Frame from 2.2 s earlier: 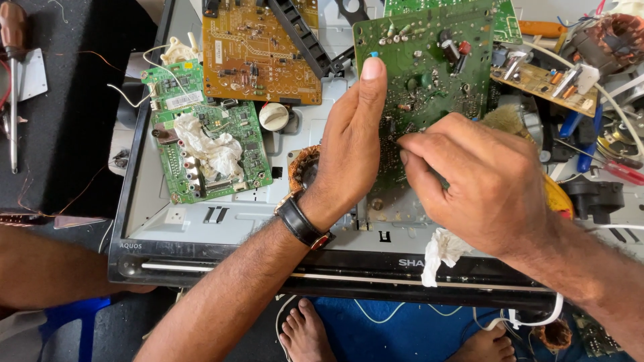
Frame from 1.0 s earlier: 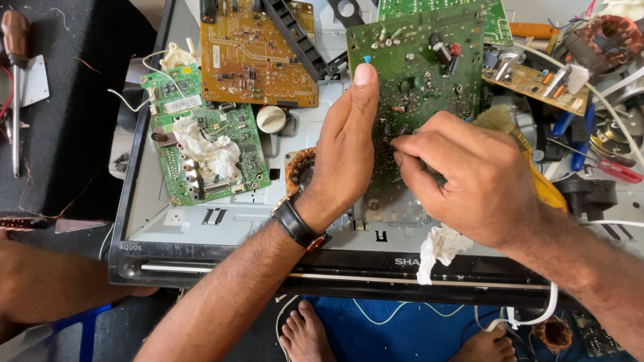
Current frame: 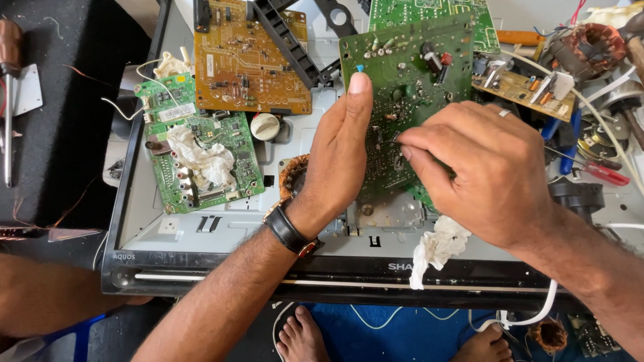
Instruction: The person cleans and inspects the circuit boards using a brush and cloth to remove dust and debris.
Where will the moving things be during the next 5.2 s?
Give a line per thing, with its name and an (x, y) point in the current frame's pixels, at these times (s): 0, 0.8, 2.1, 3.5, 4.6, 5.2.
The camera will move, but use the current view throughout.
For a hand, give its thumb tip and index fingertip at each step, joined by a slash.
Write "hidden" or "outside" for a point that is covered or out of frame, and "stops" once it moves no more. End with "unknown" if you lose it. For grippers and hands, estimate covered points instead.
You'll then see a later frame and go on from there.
dark green circuit board with blue capacitors: (408, 113) (403, 113) (410, 109) (413, 133) (419, 124) (422, 127)
small thin metal pick: (394, 142) hidden (446, 146) (465, 150) (468, 136) (473, 140)
left hand: (362, 82)/(351, 122) (359, 81)/(348, 121) (356, 82)/(339, 129) (377, 103)/(344, 142) (402, 106)/(395, 122) (407, 111)/(396, 132)
right hand: (404, 137)/(404, 142) (390, 140)/(402, 158) (462, 156)/(463, 149) (478, 152)/(481, 145) (483, 134)/(483, 130) (489, 136)/(486, 134)

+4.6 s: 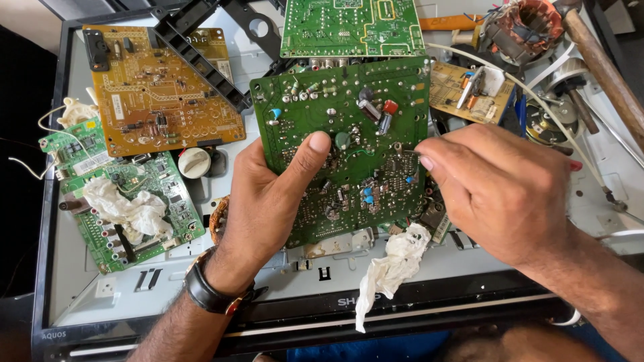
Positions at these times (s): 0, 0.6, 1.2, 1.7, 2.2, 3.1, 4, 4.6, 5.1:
small thin metal pick: (410, 151) (416, 155) (416, 166) (416, 164) (416, 159) stops
left hand: (321, 139)/(323, 152) (330, 142)/(329, 161) (333, 146)/(338, 154) (334, 143)/(335, 155) (335, 143)/(338, 151) (334, 143)/(340, 146) stops
right hand: (425, 146)/(425, 143) (432, 148)/(428, 146) (439, 153)/(430, 160) (434, 153)/(430, 155) (435, 147)/(429, 158) (434, 151)/(427, 152) (433, 147)/(425, 150) (440, 141)/(430, 146) (438, 143)/(431, 156)

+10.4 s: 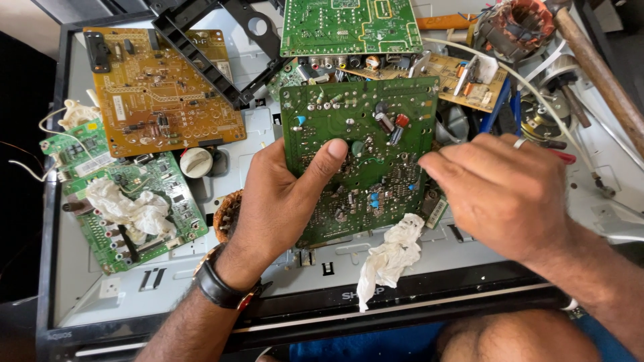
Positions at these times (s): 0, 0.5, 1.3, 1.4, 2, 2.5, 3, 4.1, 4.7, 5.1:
small thin metal pick: (417, 163) (420, 161) (421, 158) (419, 163) (419, 163) (418, 157) (419, 161) (419, 147) (415, 154) (418, 148)
right hand: (432, 148)/(427, 163) (431, 148)/(428, 157) (433, 150)/(430, 156) (432, 150)/(430, 158) (435, 152)/(432, 155) (429, 153)/(428, 156) (433, 153)/(429, 154) (432, 144)/(429, 143) (430, 145)/(428, 142) (430, 142)/(429, 138)

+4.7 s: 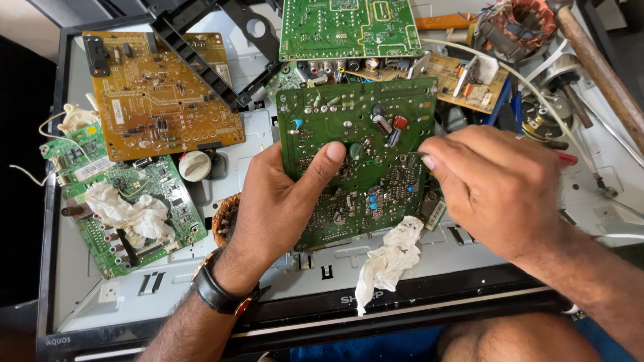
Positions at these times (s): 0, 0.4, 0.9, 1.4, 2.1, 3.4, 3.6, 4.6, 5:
small thin metal pick: (415, 153) (417, 147) (419, 143) (422, 142) (420, 144) (425, 134) (422, 142) (420, 163) (420, 158)
right hand: (430, 144)/(428, 141) (429, 141)/(429, 136) (428, 140)/(428, 135) (432, 139)/(431, 134) (431, 142)/(429, 136) (429, 141)/(428, 137) (428, 140)/(426, 136) (430, 159)/(429, 156) (432, 155)/(428, 152)

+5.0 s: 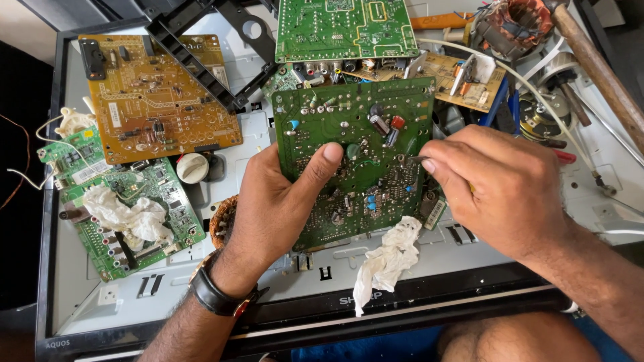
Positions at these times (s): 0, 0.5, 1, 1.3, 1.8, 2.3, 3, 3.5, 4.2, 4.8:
small thin metal pick: (415, 156) (416, 153) (416, 154) (415, 156) (413, 165) (418, 160) (418, 161) (415, 169) (418, 162) (423, 160)
right hand: (427, 153)/(423, 150) (426, 157)/(423, 151) (429, 154)/(426, 153) (427, 155)/(424, 152) (427, 157)/(424, 159) (429, 158)/(427, 159) (428, 158)/(427, 158) (425, 165)/(425, 162) (425, 159)/(427, 165) (433, 161)/(431, 153)

